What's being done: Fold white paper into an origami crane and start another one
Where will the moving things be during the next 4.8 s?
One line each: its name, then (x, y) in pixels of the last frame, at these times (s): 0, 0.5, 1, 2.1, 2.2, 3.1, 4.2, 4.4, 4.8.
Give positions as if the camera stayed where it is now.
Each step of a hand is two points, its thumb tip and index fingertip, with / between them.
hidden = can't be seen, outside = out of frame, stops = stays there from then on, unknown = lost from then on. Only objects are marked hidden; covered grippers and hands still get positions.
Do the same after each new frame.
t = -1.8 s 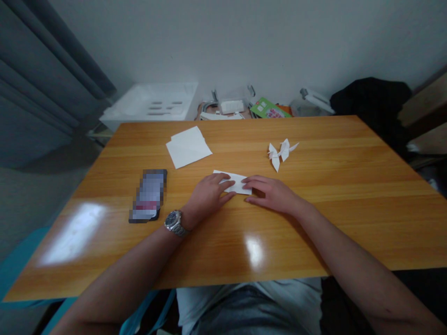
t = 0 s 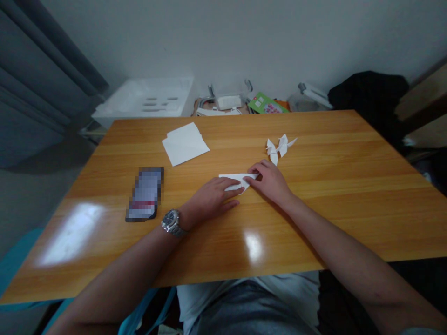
right hand: (246, 177)/(249, 175) (245, 176)/(249, 175) (245, 176)/(249, 175) (245, 176)/(249, 174) (245, 176)/(249, 174) (245, 176)/(249, 175) (248, 188)/(240, 184) (249, 189)/(240, 184) (252, 187)/(242, 181)

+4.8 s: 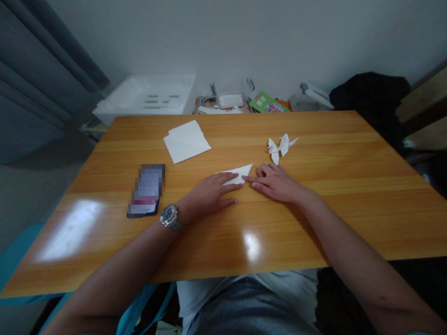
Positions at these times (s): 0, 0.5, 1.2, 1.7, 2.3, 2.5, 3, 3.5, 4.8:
right hand: (253, 185)/(243, 179) (258, 173)/(250, 165) (252, 183)/(243, 173) (252, 201)/(240, 185) (255, 180)/(249, 165) (256, 177)/(250, 162) (254, 178)/(247, 163) (251, 184)/(243, 169) (251, 183)/(245, 173)

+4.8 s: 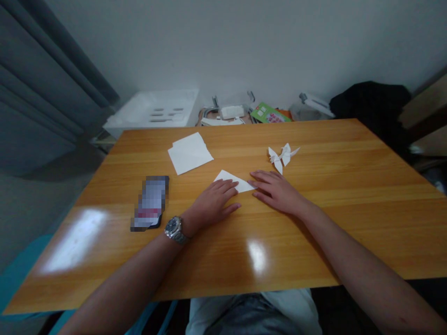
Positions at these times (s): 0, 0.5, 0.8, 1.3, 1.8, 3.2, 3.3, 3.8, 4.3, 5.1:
partly folded white paper: (233, 182) (233, 182) (233, 182) (233, 184) (233, 184) (240, 181) (239, 181) (243, 187) stops
left hand: (239, 206)/(238, 195) (238, 204)/(241, 191) (236, 200)/(241, 190) (236, 199)/(239, 193) (237, 197)/(239, 193) (231, 186)/(228, 184) (230, 185)/(227, 184) (232, 190)/(232, 184) (236, 198)/(240, 189) (236, 200)/(239, 191)
right hand: (255, 193)/(249, 183) (253, 196)/(245, 192) (252, 197)/(245, 192) (252, 203)/(246, 196) (251, 207)/(245, 194) (254, 189)/(251, 188) (255, 187)/(253, 187) (256, 184)/(252, 183) (256, 184)/(252, 185) (253, 206)/(246, 195)

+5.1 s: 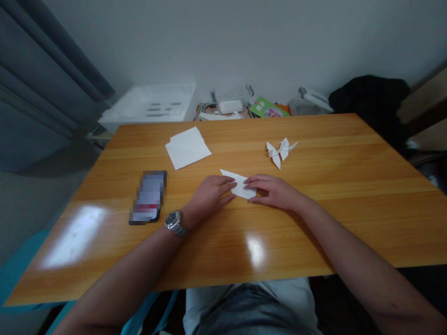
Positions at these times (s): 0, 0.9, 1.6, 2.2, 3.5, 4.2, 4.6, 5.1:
left hand: (234, 195)/(237, 186) (234, 197)/(238, 193) (238, 205)/(244, 200) (239, 206)/(246, 199) (237, 203)/(246, 198) (238, 205)/(248, 199) (235, 201)/(247, 196) (235, 205)/(247, 201)
right hand: (250, 201)/(243, 190) (254, 188)/(249, 188) (252, 183)/(250, 180) stops

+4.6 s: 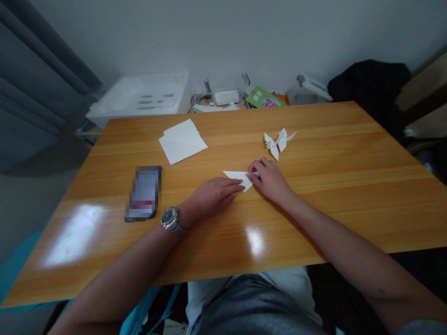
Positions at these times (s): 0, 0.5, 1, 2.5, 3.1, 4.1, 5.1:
left hand: (233, 195)/(244, 189) (233, 199)/(245, 194) (238, 195)/(241, 187) (233, 176)/(233, 182) (234, 176)/(231, 180) (238, 180)/(233, 182) (230, 185)/(234, 185)
right hand: (249, 174)/(250, 174) (249, 174)/(250, 174) (250, 188)/(252, 184) (246, 181)/(253, 179) (245, 182)/(252, 179) (248, 175)/(250, 173) (248, 184)/(247, 184)

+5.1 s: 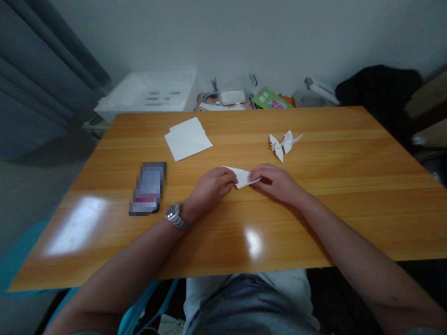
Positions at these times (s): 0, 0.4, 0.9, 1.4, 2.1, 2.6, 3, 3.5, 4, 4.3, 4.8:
left hand: (233, 184)/(237, 184) (234, 193)/(241, 192) (240, 198)/(247, 195) (241, 201)/(249, 194) (241, 199)/(249, 193) (241, 200)/(249, 194) (242, 201)/(250, 196) (241, 204)/(248, 199) (242, 207)/(252, 194) (242, 207)/(252, 193) (237, 199)/(244, 184)
right hand: (252, 183)/(251, 184) (255, 182)/(252, 184) (252, 179)/(252, 174) (252, 178)/(254, 175) (252, 177)/(253, 174) (252, 178)/(253, 174) (252, 177)/(252, 174) (252, 178)/(253, 175) (252, 177)/(252, 175) (251, 176)/(252, 175) (251, 185)/(243, 176)

